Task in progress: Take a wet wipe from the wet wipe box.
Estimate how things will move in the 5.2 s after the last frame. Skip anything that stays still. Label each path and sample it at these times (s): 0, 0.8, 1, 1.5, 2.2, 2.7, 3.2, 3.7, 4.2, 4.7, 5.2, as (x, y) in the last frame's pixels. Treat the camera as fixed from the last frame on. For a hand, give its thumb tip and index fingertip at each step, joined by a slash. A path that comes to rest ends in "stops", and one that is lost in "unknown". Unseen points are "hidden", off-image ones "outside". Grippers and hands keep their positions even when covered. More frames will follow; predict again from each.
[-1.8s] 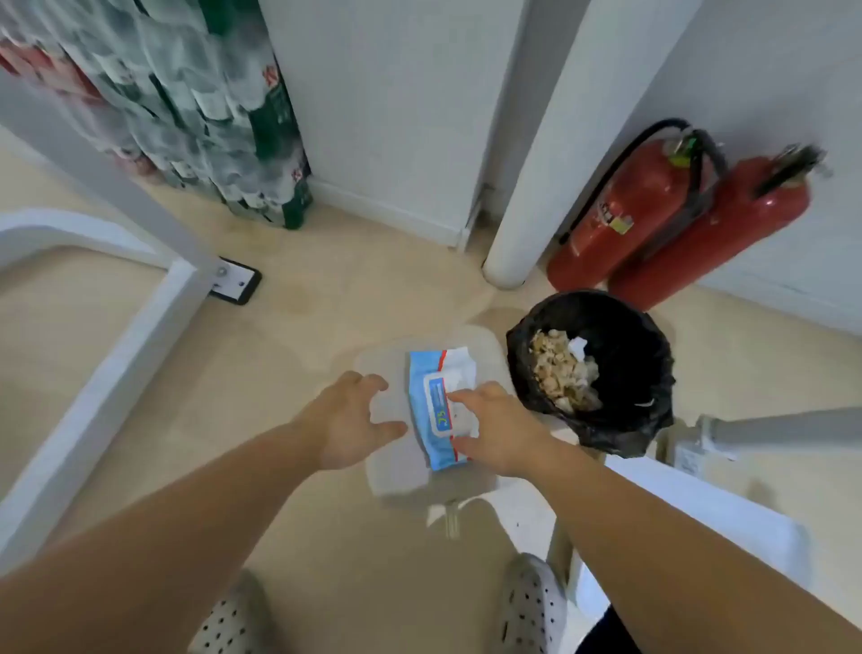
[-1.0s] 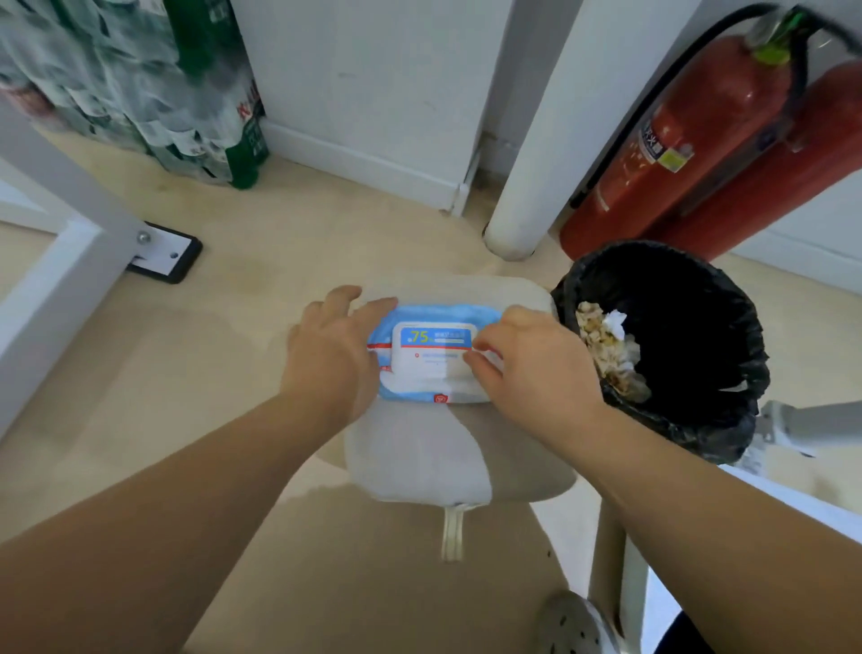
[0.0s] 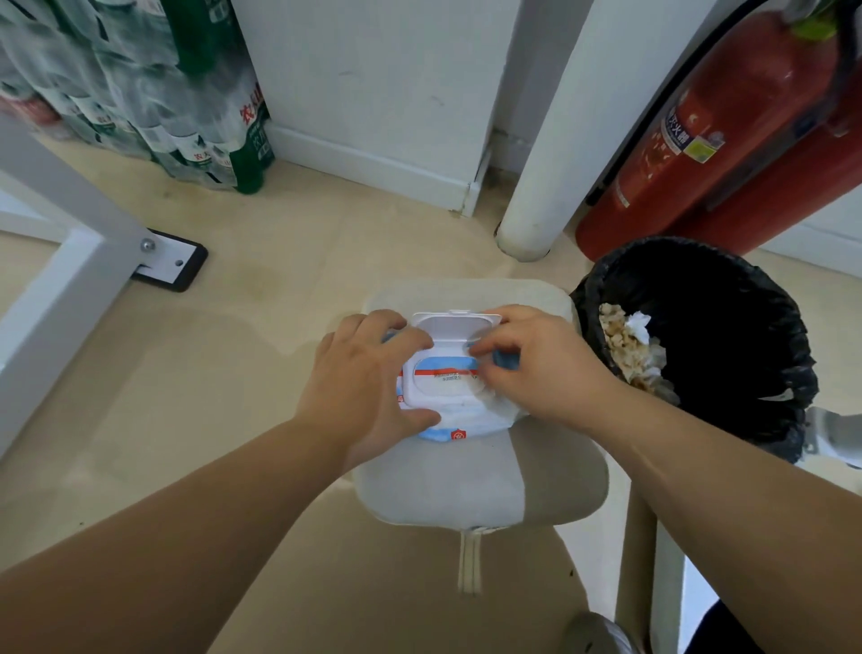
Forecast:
blue and white wet wipe pack: (454, 382) (451, 383) (448, 381) (437, 382) (446, 378) (445, 377) (443, 377) (444, 376) (450, 368) (457, 365) (443, 374)
white wet wipe: hidden hidden hidden hidden (467, 380) (462, 370) (450, 371) (458, 367) (508, 323) (555, 395) (532, 402)
left hand: (433, 419)/(425, 342) (428, 418)/(426, 382) (415, 421)/(412, 404) (406, 427)/(415, 385) (401, 422)/(409, 391) (405, 419)/(407, 391) (407, 428)/(412, 383) (412, 421)/(419, 374) (418, 425)/(424, 369) (419, 393)/(439, 355) (420, 418)/(424, 406)
right hand: (477, 368)/(470, 353) (443, 389)/(431, 395) (466, 377)/(452, 372) (452, 373)/(460, 384) (463, 354)/(465, 362) (467, 348)/(467, 354) (449, 361)/(455, 363) (452, 367)/(465, 345) (547, 274)/(549, 279) (517, 331)/(527, 354) (500, 335)/(503, 362)

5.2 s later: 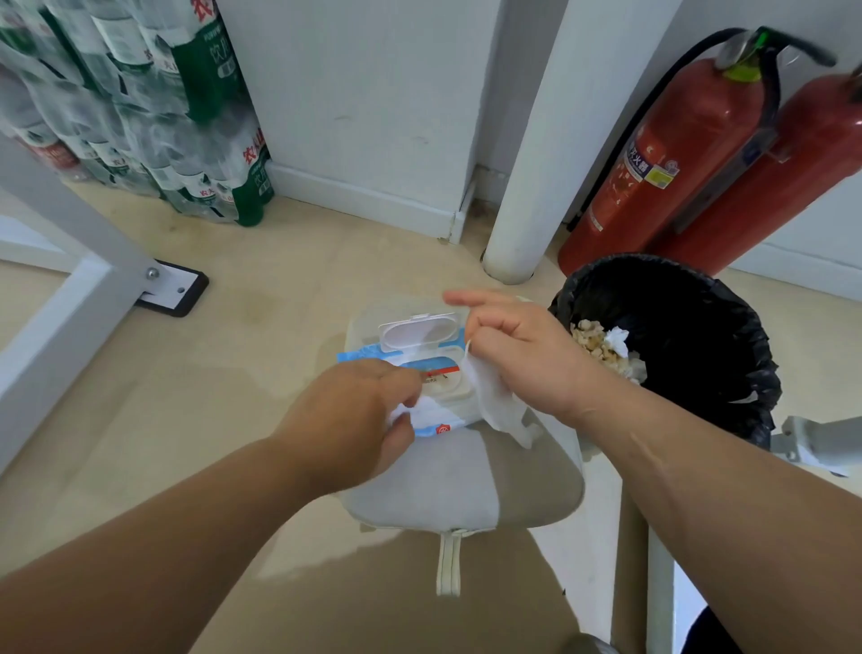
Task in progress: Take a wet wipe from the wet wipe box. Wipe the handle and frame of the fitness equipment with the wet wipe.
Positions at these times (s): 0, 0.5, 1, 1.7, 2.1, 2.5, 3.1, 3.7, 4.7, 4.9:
white wet wipe: (501, 401) (487, 423) (454, 346) outside hidden hidden hidden hidden hidden hidden
left hand: (398, 419)/(402, 408) (389, 445)/(404, 419) (445, 338)/(428, 352) outside unknown
right hand: (471, 340)/(473, 364) (455, 380)/(481, 406) (450, 279)/(449, 302) outside unknown

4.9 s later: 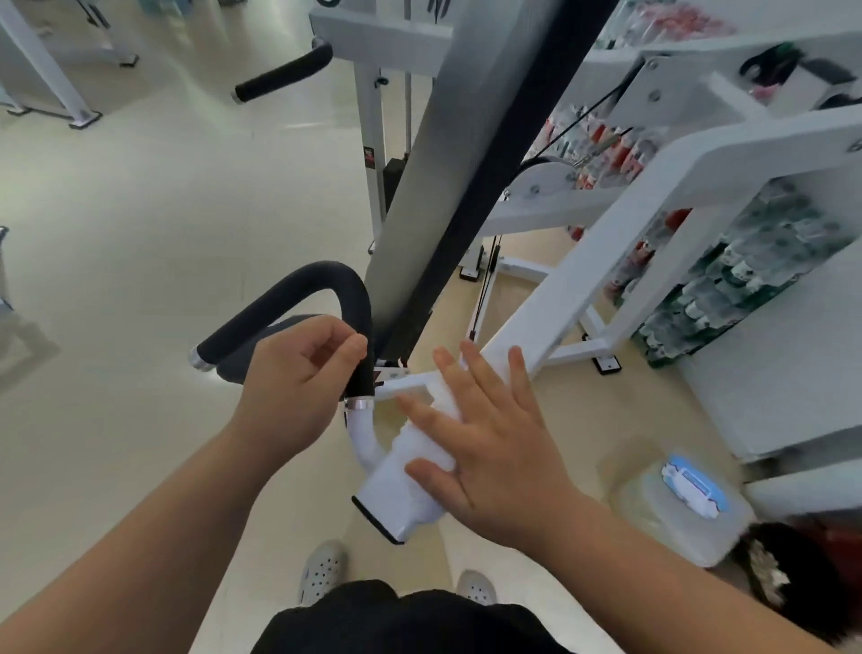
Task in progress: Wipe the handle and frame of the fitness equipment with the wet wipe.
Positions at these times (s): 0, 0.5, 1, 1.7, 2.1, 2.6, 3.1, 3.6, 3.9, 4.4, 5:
white wet wipe: (420, 429) (410, 424) (408, 437) (384, 423) (349, 332) (328, 280) (341, 358) (345, 323) (331, 321) (336, 293) (291, 259)
left hand: (352, 335)/(358, 358) (353, 333)/(371, 309) (354, 338)/(371, 311) (349, 332)/(374, 307) (307, 289)/(337, 260) (273, 276)/(315, 278) (274, 276)/(312, 270) (260, 275)/(311, 273) (278, 283)/(308, 283) (253, 305)/(260, 325) (254, 307)/(256, 313)
right hand: (414, 446)/(409, 390) (381, 445)/(458, 392) (421, 414)/(497, 374) (368, 452)/(421, 407) (332, 338)/(385, 309) (335, 261)/(348, 291) (366, 331)/(364, 371) (357, 306)/(383, 306) (372, 283)/(352, 314) (338, 270)/(359, 305) (242, 259)/(332, 241)

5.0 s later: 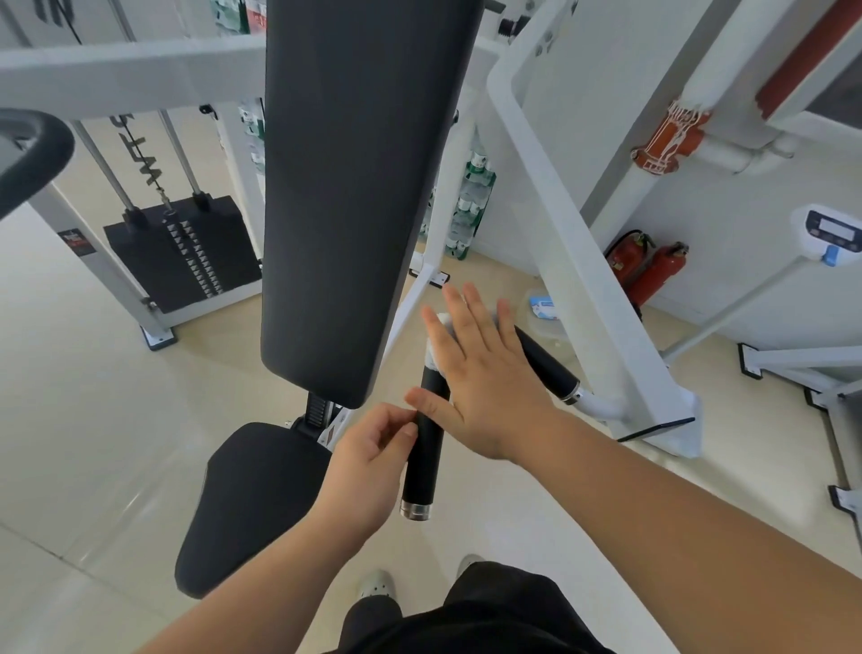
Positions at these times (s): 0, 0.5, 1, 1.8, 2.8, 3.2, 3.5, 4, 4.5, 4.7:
white wet wipe: (435, 344) (423, 376) (441, 413) (414, 429) (431, 380) (422, 406) (449, 329) (491, 336) (479, 328) (493, 336)
left hand: (408, 422)/(424, 422) (377, 445)/(417, 435) (406, 445)/(440, 393) (356, 449)/(408, 453) (377, 437)/(409, 430) (373, 424)/(403, 427) (410, 416)/(405, 375) (481, 376)/(452, 313) (475, 370)/(461, 305) (488, 367)/(472, 301)
right hand: (409, 381)/(431, 304) (401, 404)/(425, 320) (457, 442)/(452, 382) (428, 422)/(408, 399) (430, 431)/(421, 366) (413, 475)/(412, 405) (450, 344)/(454, 291) (504, 346)/(513, 315) (502, 350)/(511, 298) (518, 366)/(527, 318)

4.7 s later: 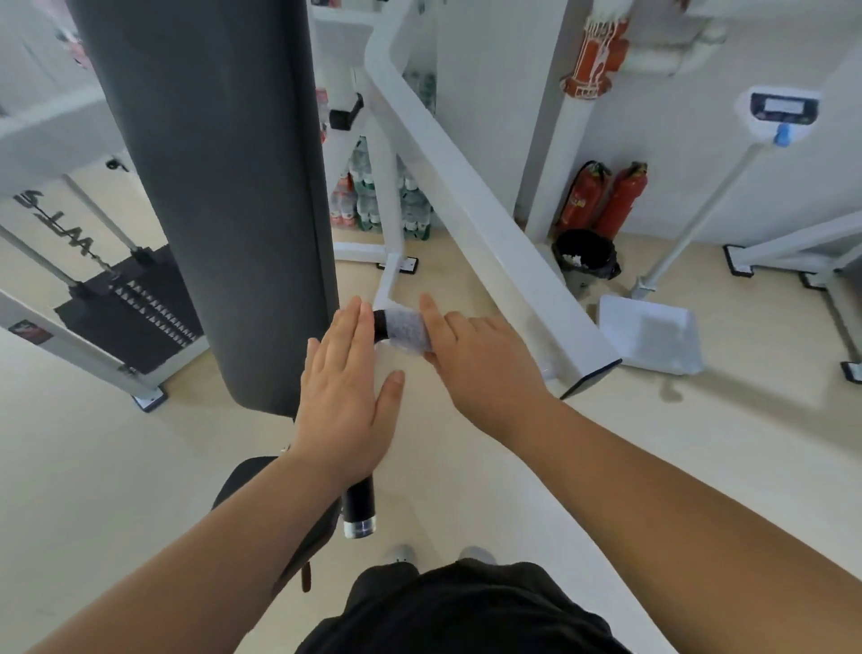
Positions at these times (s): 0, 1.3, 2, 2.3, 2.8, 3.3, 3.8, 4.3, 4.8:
white wet wipe: (407, 329) (535, 312) (570, 325) (592, 342) (610, 364) (617, 396) (635, 377) (625, 345) (609, 280)
left hand: (393, 367)/(363, 303) (495, 310)/(477, 292) (553, 312)/(537, 272) (586, 349)/(592, 310) (556, 385)/(592, 347) (554, 351)/(588, 331) (550, 350)/(585, 335) (559, 317)/(585, 303) (535, 305)/(540, 287)
right hand: (441, 352)/(436, 301) (538, 326)/(523, 266) (584, 353)/(567, 304) (597, 348)/(629, 304) (562, 394)/(614, 365) (550, 423)/(587, 383) (575, 402)/(611, 371) (613, 384)/(615, 332) (628, 296)/(559, 268)

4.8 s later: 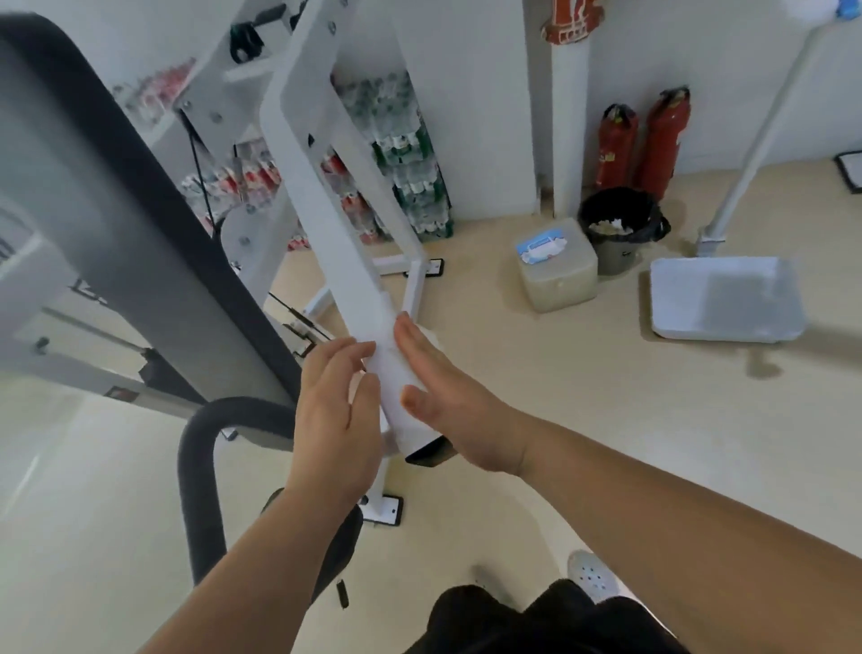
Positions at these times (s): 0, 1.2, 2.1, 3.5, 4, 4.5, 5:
white wet wipe: (426, 337) (383, 250) (335, 239) hidden (350, 314) (333, 296) (336, 317)
left hand: (361, 373)/(375, 347) (340, 294)/(333, 275) (343, 288)/(348, 292) (320, 323)/(308, 352) (282, 362)/(292, 379) (301, 374)/(318, 399) (289, 371)/(310, 395)
right hand: (387, 379)/(402, 318) (395, 318)/(378, 284) (375, 262)/(337, 253) (370, 257)/(314, 271) (339, 287)/(315, 305) (332, 288)/(315, 278) (337, 327)/(344, 304)

